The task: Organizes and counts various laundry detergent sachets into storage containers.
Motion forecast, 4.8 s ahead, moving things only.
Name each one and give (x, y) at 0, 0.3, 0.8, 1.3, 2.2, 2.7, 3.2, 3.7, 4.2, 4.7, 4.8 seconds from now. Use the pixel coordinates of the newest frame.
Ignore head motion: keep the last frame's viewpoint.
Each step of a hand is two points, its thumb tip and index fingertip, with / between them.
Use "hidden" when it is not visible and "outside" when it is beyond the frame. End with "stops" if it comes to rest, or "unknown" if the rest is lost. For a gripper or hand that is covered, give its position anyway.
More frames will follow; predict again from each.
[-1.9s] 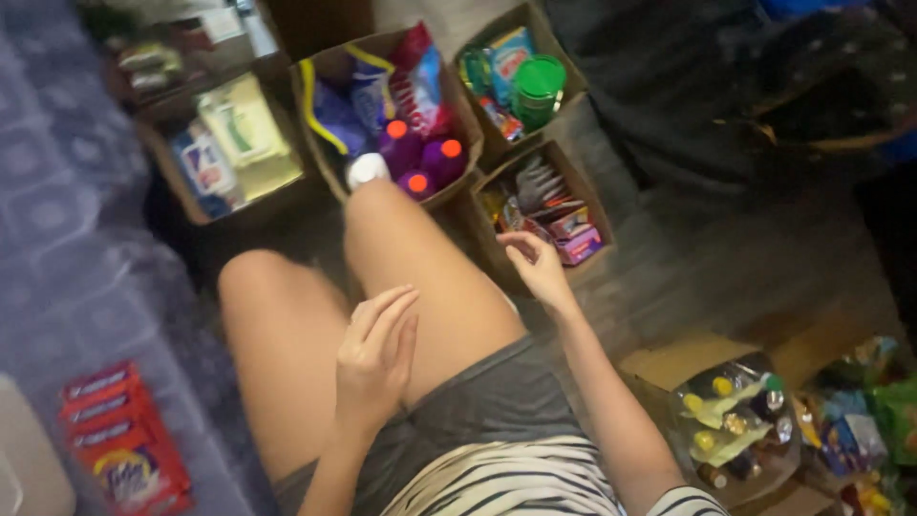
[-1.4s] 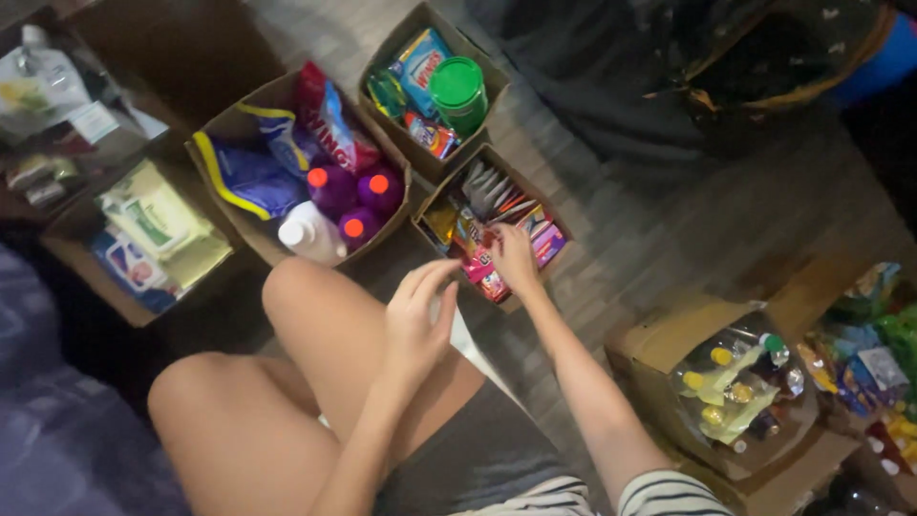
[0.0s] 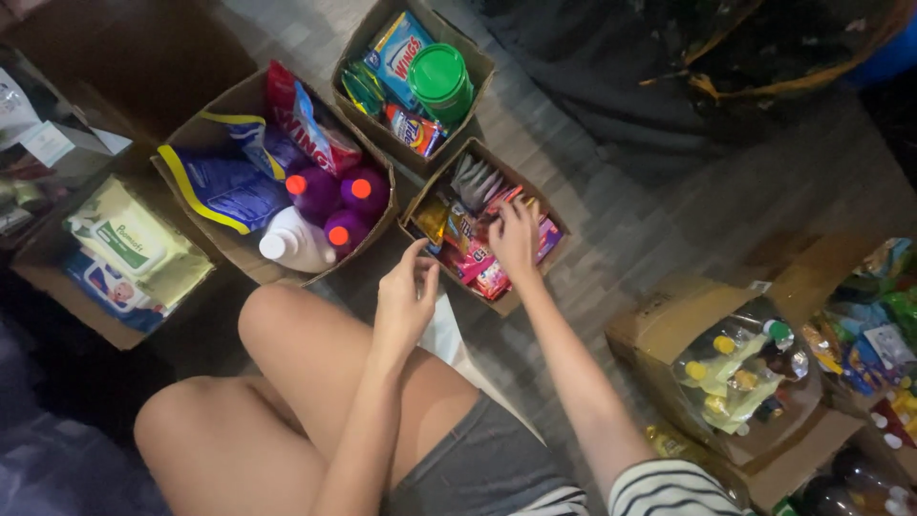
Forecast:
red Tide detergent sachet: (500, 205) (475, 245) (413, 342) (250, 447) outside outside outside outside outside outside outside
left hand: (435, 266)/(424, 238) (447, 286)/(432, 253) (422, 358)/(423, 337) outside/(241, 471) outside outside outside outside outside outside outside
right hand: (499, 219)/(500, 202) (496, 266)/(491, 252) (497, 365)/(477, 336) (322, 485)/(287, 440) outside outside/(261, 498) outside outside outside outside outside

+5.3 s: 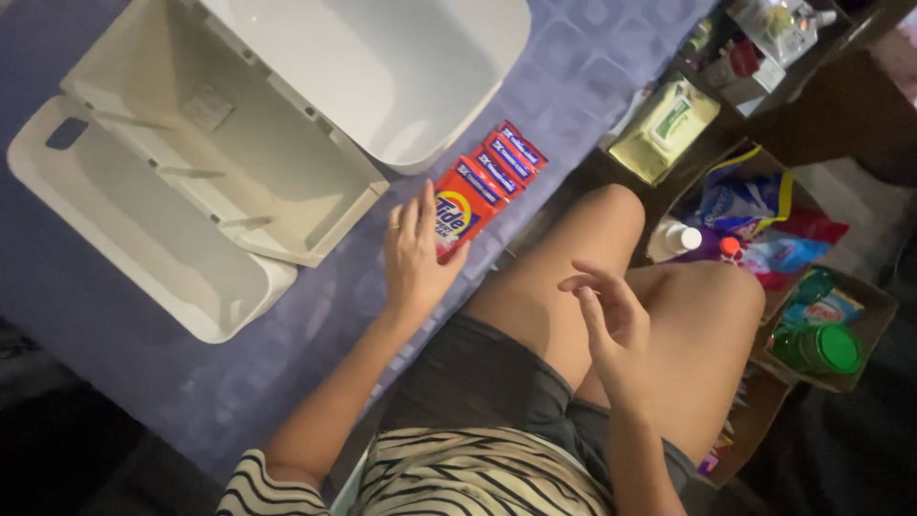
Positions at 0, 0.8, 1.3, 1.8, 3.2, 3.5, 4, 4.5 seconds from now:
red Tide detergent sachet: hidden hidden hidden hidden (835, 444) (829, 451) (767, 370) (737, 353)
left hand: (464, 244)/(425, 181) (557, 273)/(550, 216) (729, 367)/(752, 334) (784, 389)/(806, 370) (800, 415)/(820, 392) (795, 446)/(828, 414) (730, 406)/(741, 358) (703, 383)/(710, 348)
right hand: (583, 291)/(575, 264) (637, 287)/(629, 266) (749, 383)/(742, 369) (712, 391)/(726, 388) (837, 470)/(848, 467) (865, 488)/(867, 489) (772, 403)/(782, 376) (728, 376)/(737, 350)

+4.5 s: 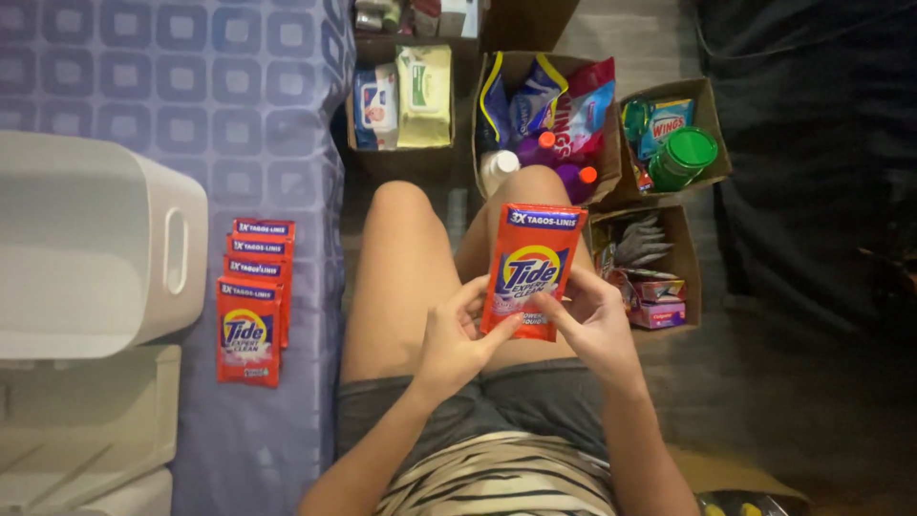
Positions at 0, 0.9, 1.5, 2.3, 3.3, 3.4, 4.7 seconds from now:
red Tide detergent sachet: (532, 272) (500, 282) (403, 307) (261, 330) (195, 367) (198, 368) (258, 348)
left hand: (520, 319)/(513, 282) (496, 322)/(481, 276) (376, 295)/(448, 269) (329, 337)/(265, 302) (279, 352)/(182, 342) (284, 352)/(184, 336) (509, 295)/(491, 247)
right hand: (535, 298)/(533, 267) (517, 294)/(513, 277) (466, 336)/(444, 317) (401, 336)/(388, 330) (354, 352)/(343, 340) (355, 349)/(346, 338) (584, 268)/(539, 252)

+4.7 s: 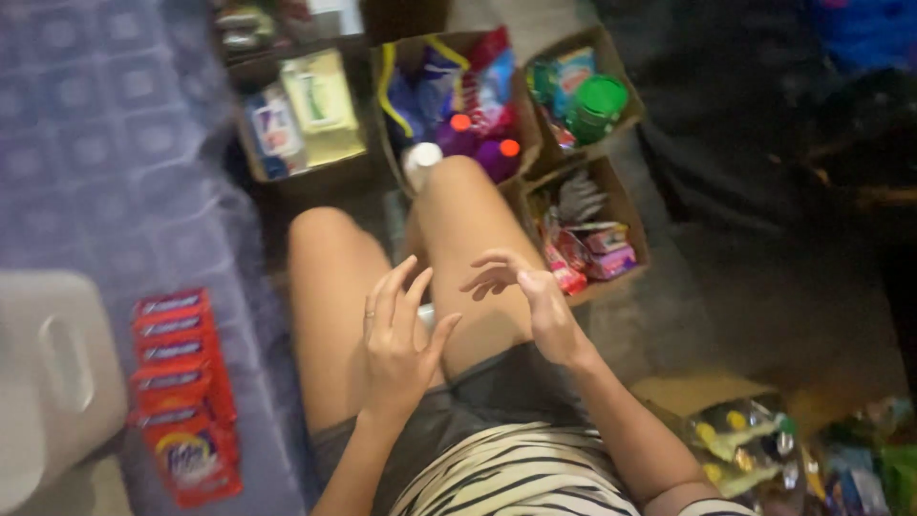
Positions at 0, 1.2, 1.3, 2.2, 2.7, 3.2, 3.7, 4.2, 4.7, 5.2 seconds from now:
red Tide detergent sachet: hidden hidden hidden hidden hidden (591, 215) (615, 200) (612, 224) (480, 285) (463, 317)
white Ariel detergent sachet: hidden hidden hidden (554, 223) (566, 200) (564, 200) (559, 200) (559, 222) (559, 244) (559, 244)
left hand: (456, 313)/(424, 271) (594, 193)/(596, 172) (589, 198)/(591, 180) (582, 195)/(582, 180) (582, 194)/(579, 179) (578, 193)/(575, 179) (579, 197)/(574, 187) (553, 248)/(543, 219) (493, 332)/(486, 294) (471, 366)/(463, 322)
right hand: (521, 270)/(475, 262) (569, 239)/(581, 225) (569, 228)/(592, 213) (543, 253)/(535, 238) (580, 218)/(585, 215) (591, 222)/(593, 224) (631, 224)/(627, 215) (686, 228)/(700, 180) (521, 281)/(505, 252) (490, 330)/(479, 274)

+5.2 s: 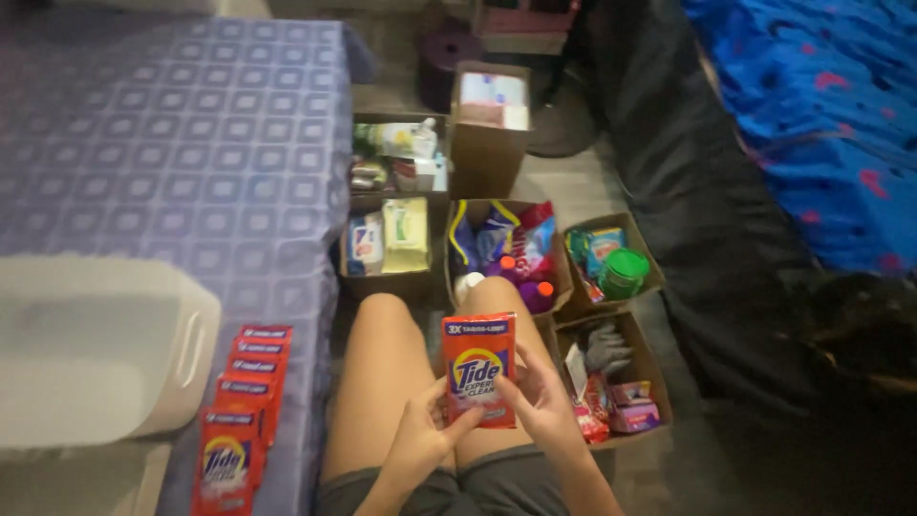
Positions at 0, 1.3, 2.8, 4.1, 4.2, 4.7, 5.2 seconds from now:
red Tide detergent sachet: (479, 371) (382, 394) (241, 446) (228, 453) (220, 468) stops
left hand: (480, 414)/(479, 380) (369, 436)/(358, 385) (246, 477)/(162, 473) (250, 478)/(160, 475) (241, 485)/(213, 472) (360, 412)/(357, 405) (470, 371)/(469, 359)
right hand: (497, 380)/(495, 339) (383, 421)/(369, 396) (312, 457)/(296, 446) (311, 446)/(298, 441) (313, 443)/(303, 437) (401, 372)/(379, 388) (529, 361)/(487, 376)

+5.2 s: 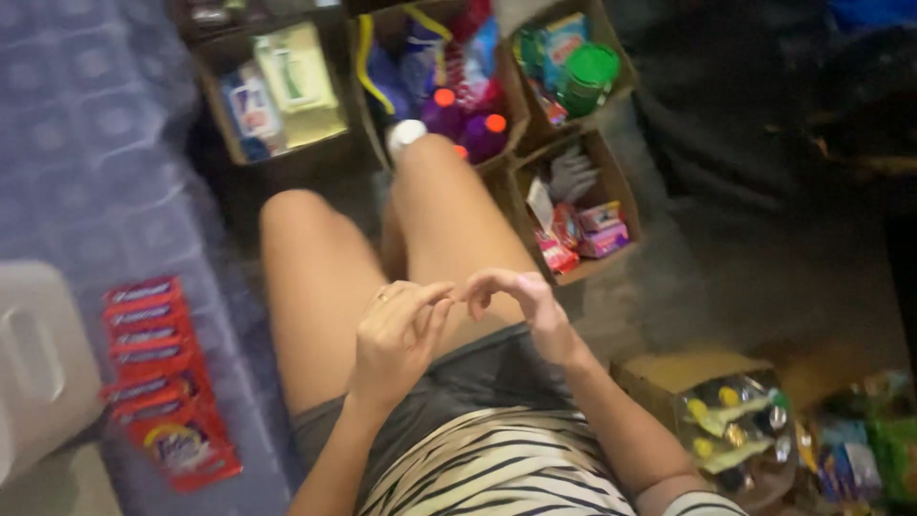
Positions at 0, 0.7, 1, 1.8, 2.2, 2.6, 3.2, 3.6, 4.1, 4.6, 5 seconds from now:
white Ariel detergent sachet: (540, 204) (540, 204) (540, 204) (539, 184) (567, 182) (583, 206) (610, 211) (530, 246) (436, 263) (411, 291) (373, 334)
left hand: (446, 301)/(443, 287) (554, 238)/(560, 223) (585, 177)/(592, 166) (539, 147)/(539, 141) (543, 151)/(543, 146) (548, 173)/(544, 164) (570, 238)/(565, 226) (500, 278)/(501, 253) (440, 289)/(437, 259) (424, 309)/(421, 272) (404, 336)/(401, 298)
right hand: (519, 276)/(467, 297) (596, 255)/(583, 252) (596, 239)/(589, 235) (511, 199)/(531, 180) (560, 198)/(560, 187) (600, 212)/(597, 205) (626, 200)/(611, 191) (549, 205)/(529, 197) (573, 376)/(580, 352) (577, 445)/(590, 420) (456, 339)/(465, 303)

